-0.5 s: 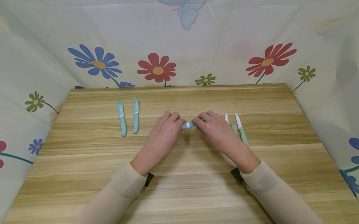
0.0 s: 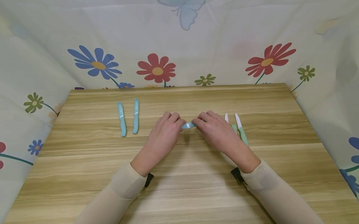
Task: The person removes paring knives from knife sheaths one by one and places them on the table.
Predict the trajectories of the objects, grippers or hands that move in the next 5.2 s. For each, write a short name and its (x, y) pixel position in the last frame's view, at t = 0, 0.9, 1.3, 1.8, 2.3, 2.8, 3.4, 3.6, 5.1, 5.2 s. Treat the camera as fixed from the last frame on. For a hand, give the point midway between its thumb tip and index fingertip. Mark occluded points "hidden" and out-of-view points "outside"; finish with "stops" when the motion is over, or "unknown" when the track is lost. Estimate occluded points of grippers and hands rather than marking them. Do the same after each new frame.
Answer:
blue-handled paring knife: (192, 125) (192, 125) (192, 125) (193, 125) (194, 124) (195, 123) (196, 123) (197, 123) stops

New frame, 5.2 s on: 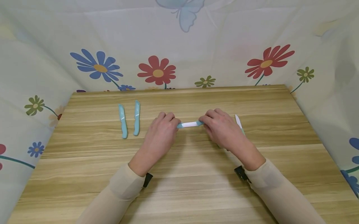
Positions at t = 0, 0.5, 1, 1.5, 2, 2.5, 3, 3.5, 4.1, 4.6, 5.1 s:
blue-handled paring knife: (200, 123) (199, 122) (201, 119) (206, 117) (206, 117) (206, 119) (207, 123) (208, 129) (211, 136) (212, 139) (216, 139)
blue knife sheath: (179, 126) (178, 125) (177, 123) (176, 121) (175, 123) (176, 124) (180, 125) (190, 127) hidden hidden hidden
left hand: (175, 127) (174, 126) (173, 125) (171, 123) (172, 124) (174, 124) (176, 124) (184, 124) (192, 125) (197, 127) (201, 127)
right hand: (198, 122) (198, 122) (200, 121) (203, 119) (205, 119) (205, 120) (206, 123) (206, 126) (207, 128) stops

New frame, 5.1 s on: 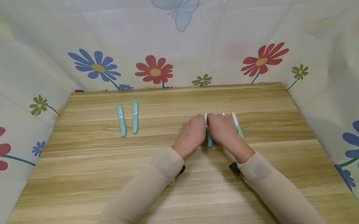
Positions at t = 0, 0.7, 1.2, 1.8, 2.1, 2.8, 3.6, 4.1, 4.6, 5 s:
blue-handled paring knife: (135, 120) (135, 120) (135, 120) (135, 120) (135, 120) (135, 120) (136, 121) (144, 118) (146, 116) (149, 113)
blue knife sheath: (135, 106) (135, 106) (135, 106) (135, 106) hidden hidden hidden hidden hidden (145, 108)
left hand: (198, 124) (196, 126) (188, 121) (165, 113) (150, 107) (134, 105) (130, 104) (133, 105) (135, 105) (136, 102)
right hand: (206, 126) (206, 124) (200, 121) (186, 119) (177, 119) (160, 125) (153, 126) (149, 129) (152, 126) (154, 124)

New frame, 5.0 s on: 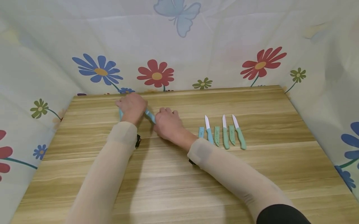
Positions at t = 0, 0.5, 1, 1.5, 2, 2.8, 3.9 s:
blue-handled paring knife: (150, 115) (155, 112) (161, 109) (169, 111) (177, 114) (185, 120) (189, 122)
blue knife sheath: (146, 111) (148, 104) (153, 100) (159, 104) (165, 111) (172, 119) (177, 124)
left hand: (138, 104) (142, 103) (147, 97) (154, 101) (157, 108) (164, 117) (167, 125)
right hand: (156, 126) (159, 125) (167, 121) (178, 119) (187, 120) (194, 122) (198, 124)

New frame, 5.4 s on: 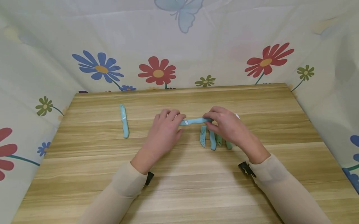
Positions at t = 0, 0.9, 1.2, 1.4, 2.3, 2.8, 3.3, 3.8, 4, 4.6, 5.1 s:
right hand: (200, 122) (195, 121) (188, 123) (188, 123) (188, 124) (189, 124) (190, 124) stops

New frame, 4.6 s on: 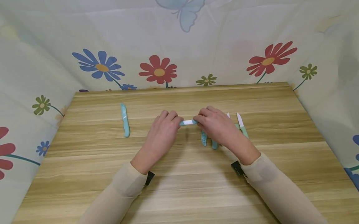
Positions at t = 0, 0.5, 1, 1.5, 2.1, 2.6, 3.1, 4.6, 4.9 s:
blue-handled paring knife: (195, 122) (196, 122) (196, 121) (197, 120) (198, 120) (199, 120) (200, 120) (204, 117) (204, 116)
blue knife sheath: (182, 123) (182, 123) (180, 123) (180, 122) (179, 122) (178, 122) (177, 121) stops
left hand: (177, 123) (177, 123) (176, 122) (175, 122) (174, 122) (173, 121) (172, 121) (170, 119) (169, 119)
right hand: (192, 122) (193, 122) (194, 121) (194, 121) (194, 120) (196, 120) (196, 120) (199, 118) (200, 118)

